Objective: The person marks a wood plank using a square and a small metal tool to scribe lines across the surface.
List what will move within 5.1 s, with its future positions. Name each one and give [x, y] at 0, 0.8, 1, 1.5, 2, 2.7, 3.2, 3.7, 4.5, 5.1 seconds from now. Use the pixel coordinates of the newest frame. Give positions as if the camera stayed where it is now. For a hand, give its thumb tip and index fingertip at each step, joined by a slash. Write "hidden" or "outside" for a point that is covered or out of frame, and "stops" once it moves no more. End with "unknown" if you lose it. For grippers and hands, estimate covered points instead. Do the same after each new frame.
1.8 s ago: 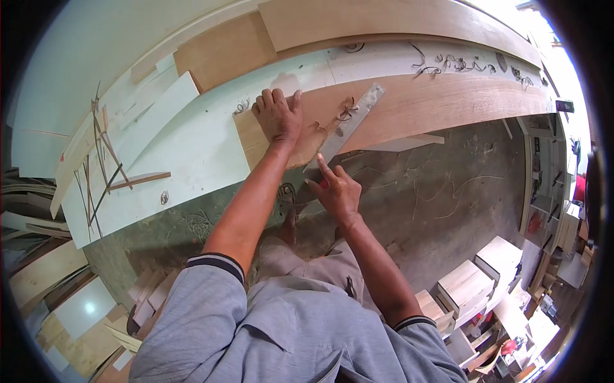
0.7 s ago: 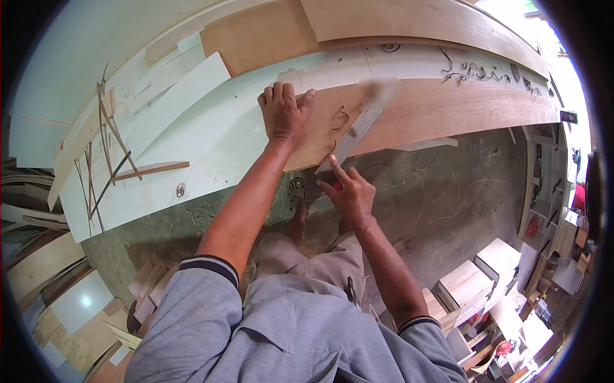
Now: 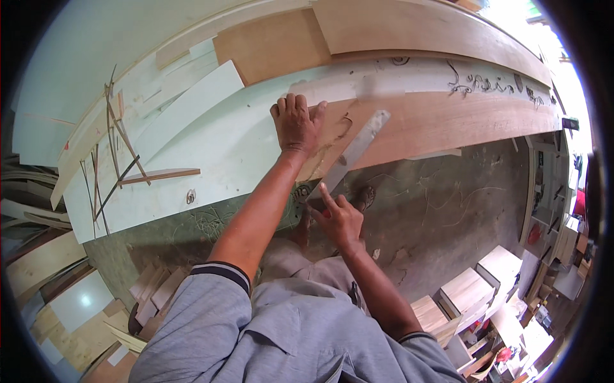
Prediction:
steel try square with red handle: [343, 164] [336, 159] [326, 144] [446, 260] [423, 261] [445, 264] [525, 221] [565, 166] [550, 144] [545, 139]
left hand: [324, 103]/[305, 103] [324, 101]/[302, 102] [324, 103]/[302, 103] [355, 148]/[339, 117] [436, 152]/[433, 127] [494, 146]/[497, 123] [527, 138]/[526, 130] [565, 153]/[558, 160] [541, 106]/[537, 99] [537, 104]/[534, 97]
right hand: [313, 207]/[318, 177] [300, 205]/[306, 176] [297, 200]/[303, 170] [430, 250]/[445, 253] [418, 263]/[421, 261] [448, 252]/[445, 253] [531, 224]/[527, 223] [565, 178]/[567, 173] [554, 136]/[551, 140] [549, 130]/[545, 135]

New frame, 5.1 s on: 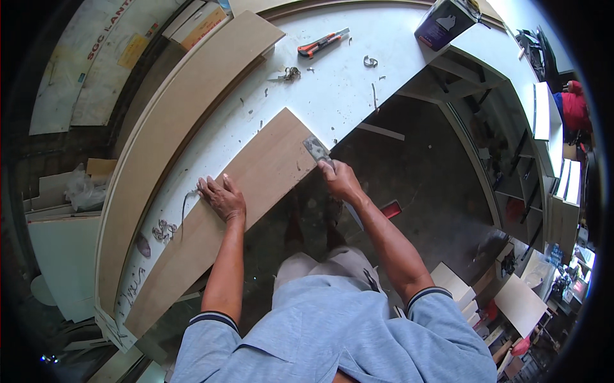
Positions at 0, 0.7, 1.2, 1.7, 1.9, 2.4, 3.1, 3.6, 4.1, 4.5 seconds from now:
steel try square with red handle: [334, 177] [337, 181] [334, 186] [322, 212] [295, 235] [336, 178] [309, 79] stops
orange and black utility knife: [322, 43] [322, 43] [322, 43] [322, 43] [322, 43] [322, 43] [325, 45] [360, 36] [342, 174] [340, 178]
left hand: [225, 173]/[207, 174] [226, 174]/[208, 174] [226, 173]/[208, 174] [228, 173]/[209, 174] [234, 172]/[215, 169] [245, 171]/[223, 164] [244, 180]/[222, 171] [241, 178]/[220, 170] [240, 173]/[220, 166] [240, 172]/[220, 165]
right hand: [323, 158]/[330, 170] [326, 156]/[330, 167] [323, 155]/[330, 164] [312, 180]/[311, 196] [300, 200]/[290, 214] [342, 127]/[335, 140] [306, 44]/[329, 51] [349, 46]/[352, 47] [340, 163]/[342, 168] [333, 165]/[340, 176]

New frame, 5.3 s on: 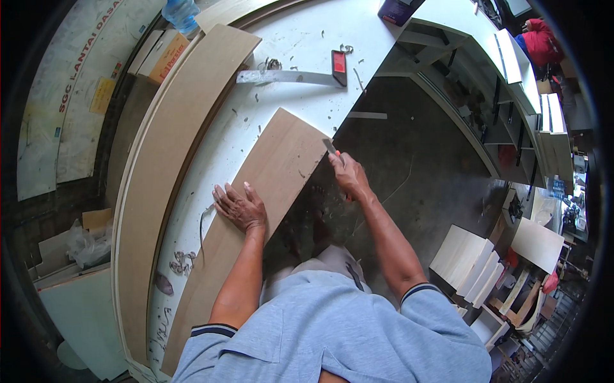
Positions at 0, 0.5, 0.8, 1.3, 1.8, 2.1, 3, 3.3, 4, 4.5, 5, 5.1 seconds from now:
orange and black utility knife: [340, 166] [334, 172] [331, 176] [308, 207] [311, 204] [296, 221] [286, 272] [371, 278] [379, 259] [311, 292] [224, 332] [220, 339]
left hand: [246, 183]/[225, 182] [246, 182]/[226, 181] [246, 182]/[226, 181] [244, 182]/[226, 180] [243, 180]/[226, 178] [244, 180]/[227, 179] [246, 197]/[226, 189] [354, 214]/[351, 189] [221, 324]/[209, 330] [225, 311]/[207, 311] [205, 354]/[196, 358] [205, 351]/[192, 353]
right hand: [331, 157]/[337, 165] [325, 165]/[333, 173] [320, 172]/[328, 179] [307, 191]/[316, 196] [307, 195]/[316, 201] [294, 214]/[304, 216] [285, 268]/[295, 263] [372, 260]/[377, 268] [377, 241]/[384, 249] [309, 271]/[318, 271] [221, 318]/[226, 308] [218, 324]/[224, 317]

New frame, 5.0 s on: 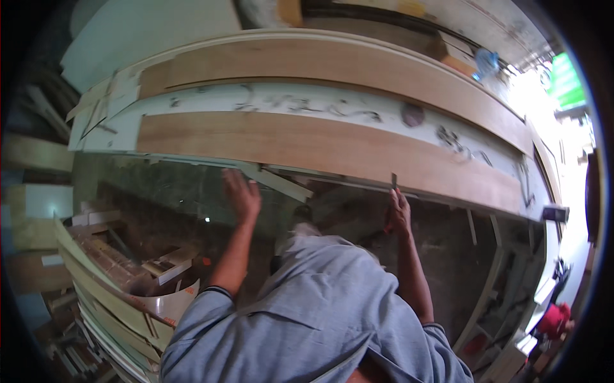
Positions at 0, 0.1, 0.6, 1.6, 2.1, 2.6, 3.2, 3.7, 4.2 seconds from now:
orange and black utility knife: [393, 198] [387, 198] [406, 190] [415, 128] stops
long light wood plank: [331, 146] [331, 146] [331, 146] [331, 146] [244, 136] [259, 138] [324, 150] [329, 149] [190, 177]
left hand: [258, 178]/[239, 166] [269, 178]/[253, 158] [263, 172]/[250, 170] [184, 143]/[170, 138] [149, 150]/[149, 159] [157, 153]/[157, 152] [172, 146]/[184, 152] [153, 148]/[158, 147] [113, 202]/[118, 201]
right hand: [394, 189]/[393, 190] [387, 187]/[384, 191] [411, 179]/[406, 184] [351, 175]/[369, 167] [314, 207]/[327, 199] [307, 235]/[318, 230] [308, 236]/[321, 236] [391, 192]/[380, 184] [447, 173]/[443, 175]

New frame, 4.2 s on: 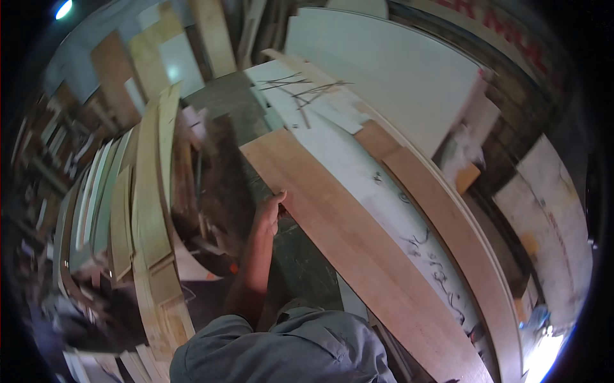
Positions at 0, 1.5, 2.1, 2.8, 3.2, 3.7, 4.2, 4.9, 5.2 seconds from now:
long light wood plank: [379, 268] [139, 221] [145, 185] hidden hidden hidden hidden hidden hidden
long light wood plank: [470, 259] [470, 259] [470, 259] [470, 259] [470, 259] [470, 259] [477, 276] stops
left hand: [284, 188]/[286, 191] [196, 374]/[193, 368] [169, 257]/[178, 257] [280, 164]/[281, 174] [341, 182]/[338, 189] [388, 145]/[385, 149] [393, 159]/[387, 158] [384, 156]/[375, 152] [379, 151]/[369, 146]
right hand: [464, 379]/[460, 379] [147, 186]/[155, 188] [207, 200]/[205, 207] [326, 311]/[334, 315] [263, 341]/[261, 342] [269, 332]/[267, 330] [269, 299]/[267, 298] [270, 297]/[267, 298] [274, 301]/[271, 301]

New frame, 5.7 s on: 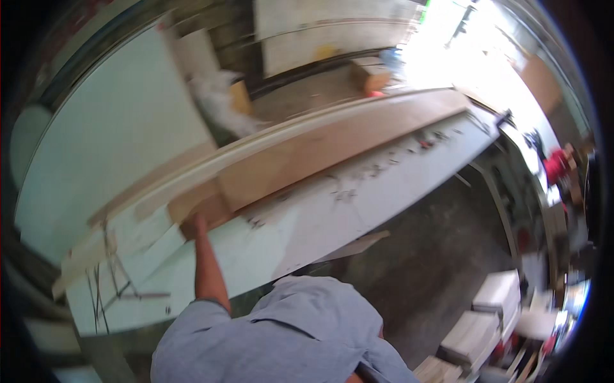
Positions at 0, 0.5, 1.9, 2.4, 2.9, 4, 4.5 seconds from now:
long light wood plank: [355, 134] [357, 127] [373, 123] [379, 125] [389, 142] [380, 207] [395, 193]
left hand: [198, 209]/[190, 217] [235, 184]/[231, 193] [211, 176]/[215, 183] [200, 172]/[198, 175] [226, 244]/[227, 262] [216, 280]/[212, 289] [212, 271]/[202, 278]
right hand: [363, 317]/[362, 319] [378, 291]/[378, 294] [370, 303]/[368, 305] [409, 190]/[395, 190] [405, 153]/[403, 158] [377, 229]/[373, 231] [370, 226]/[366, 230]

